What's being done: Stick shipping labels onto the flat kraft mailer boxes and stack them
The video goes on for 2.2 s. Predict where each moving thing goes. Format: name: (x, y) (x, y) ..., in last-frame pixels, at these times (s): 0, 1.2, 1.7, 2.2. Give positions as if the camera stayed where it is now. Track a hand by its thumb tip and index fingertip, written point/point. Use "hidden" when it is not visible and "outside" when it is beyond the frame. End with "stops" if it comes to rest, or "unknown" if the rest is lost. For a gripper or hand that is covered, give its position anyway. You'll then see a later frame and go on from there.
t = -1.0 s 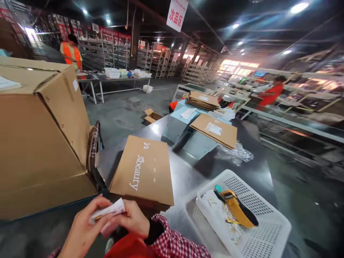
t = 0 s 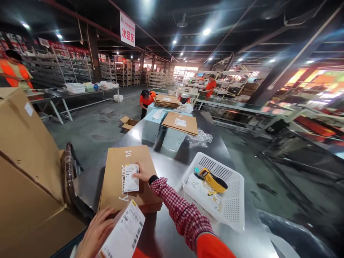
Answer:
flat kraft mailer box: (129, 178) (165, 156) (193, 116) (188, 117)
label backing strip: (124, 233) hidden hidden (110, 188)
white shipping label: (131, 178) (174, 150) (195, 115) (187, 117)
right hand: (133, 176)/(134, 167) (200, 161)/(196, 158) (201, 121)/(199, 122) (126, 202)/(118, 204)

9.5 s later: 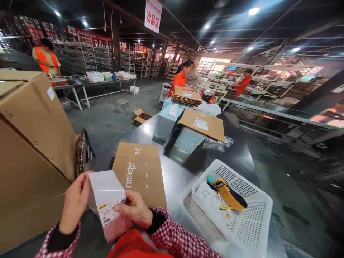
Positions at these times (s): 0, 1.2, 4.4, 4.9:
label backing strip: (109, 203) (116, 219) outside outside
white shipping label: (112, 214) (142, 175) (202, 122) (202, 122)
white shipping label: hidden hidden (167, 224) outside
left hand: (89, 178)/(91, 174) (109, 213)/(113, 214) unknown
right hand: (115, 212)/(111, 202) (145, 167)/(146, 166) (162, 207)/(165, 211) outside

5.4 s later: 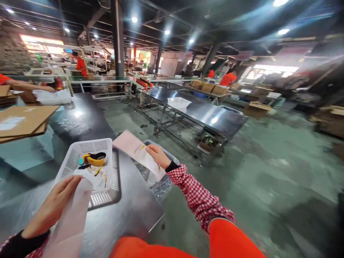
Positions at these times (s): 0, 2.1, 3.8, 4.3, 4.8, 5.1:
label backing strip: (73, 219) (161, 162) hidden hidden hidden hidden
white shipping label: (131, 145) (190, 158) hidden hidden outside outside
yellow pen: hidden hidden (85, 175) (37, 198) outside outside
left hand: (88, 171)/(92, 174) (162, 160)/(160, 161) unknown
right hand: (145, 149)/(144, 153) (196, 156)/(194, 155) (83, 170)/(86, 169) (68, 157)/(72, 157) outside outside

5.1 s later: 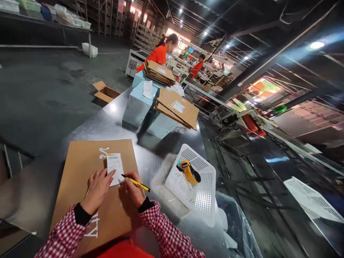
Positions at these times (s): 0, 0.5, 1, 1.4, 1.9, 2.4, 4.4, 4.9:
white shipping label: (115, 169) (115, 169) (115, 169) (115, 169) (115, 169) (115, 169) (113, 167) (137, 183)
yellow pen: (136, 183) (134, 180) (126, 188) (126, 188) (128, 188) (128, 187) (138, 182) (172, 198)
left hand: (111, 177)/(116, 171) (110, 179)/(115, 170) (108, 178)/(114, 170) (109, 179)/(113, 170) (109, 179)/(113, 170) (109, 179)/(114, 169) (108, 176)/(113, 169) (132, 185)/(126, 176)
right hand: (125, 178)/(125, 176) (122, 177)/(121, 180) (117, 183)/(115, 187) (116, 184)/(115, 188) (118, 184)/(116, 187) (117, 183)/(116, 187) (129, 172)/(128, 173) (148, 190)/(150, 184)

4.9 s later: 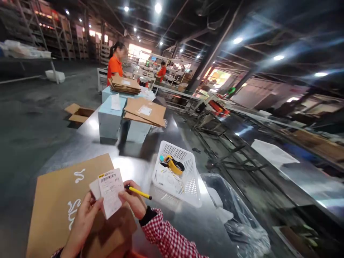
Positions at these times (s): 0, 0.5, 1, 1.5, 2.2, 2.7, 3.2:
white shipping label: (111, 192) (156, 186) (166, 199) (175, 210) (177, 213) (177, 180) (171, 167)
yellow pen: (139, 192) (185, 205) (192, 173) (198, 179) (198, 179) (198, 179) hidden
left hand: (102, 195)/(100, 189) (143, 188)/(125, 174) (169, 191)/(160, 182) (177, 199)/(170, 196) (178, 191)/(171, 189) (186, 171)/(180, 171) (172, 155)/(170, 151)
right hand: (119, 194)/(123, 188) (162, 192)/(161, 191) (188, 172)/(184, 168) (191, 190)/(185, 190) (192, 193)/(189, 192) (182, 171)/(181, 172) (172, 154)/(172, 154)

